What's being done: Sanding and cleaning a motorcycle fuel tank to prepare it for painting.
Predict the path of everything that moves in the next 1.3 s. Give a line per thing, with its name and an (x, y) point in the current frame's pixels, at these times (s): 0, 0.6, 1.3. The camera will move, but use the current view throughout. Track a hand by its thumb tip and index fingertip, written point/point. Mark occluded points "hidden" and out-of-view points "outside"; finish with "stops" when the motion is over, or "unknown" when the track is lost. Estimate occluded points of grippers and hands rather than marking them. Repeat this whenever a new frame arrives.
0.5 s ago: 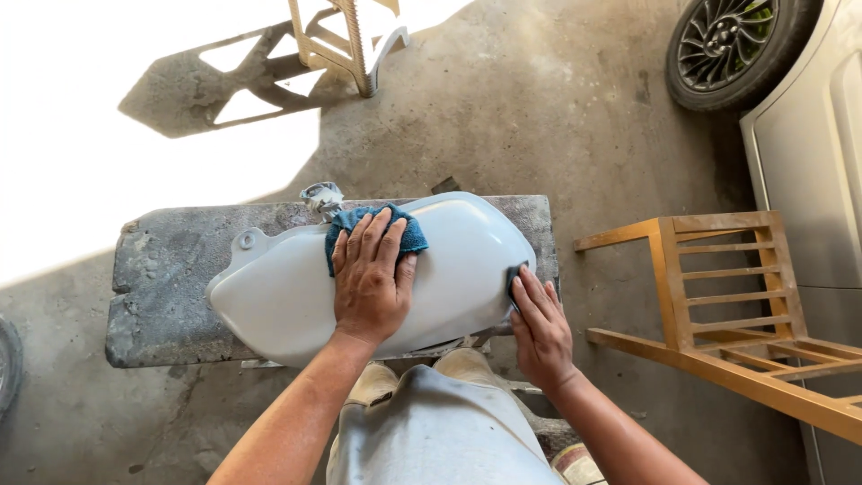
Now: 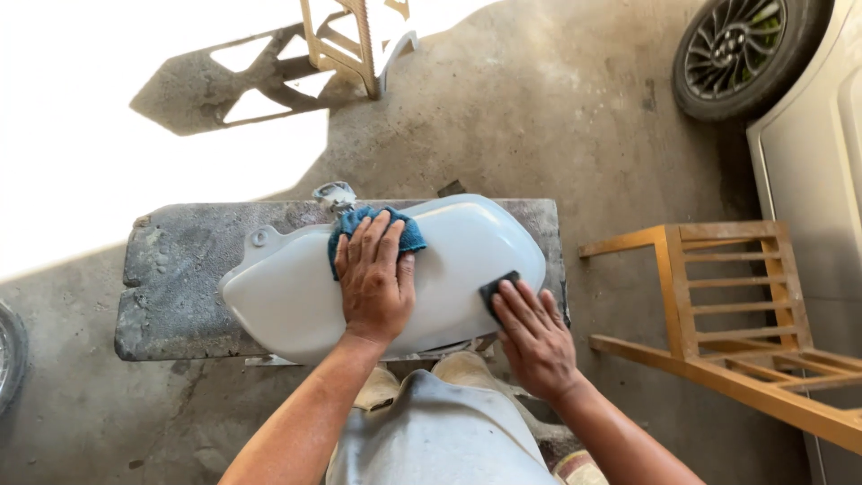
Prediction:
black sanding pad: (500, 294) (512, 271) hidden
right hand: (502, 326)/(497, 290) (469, 330)/(502, 269) (408, 258)/(440, 202)

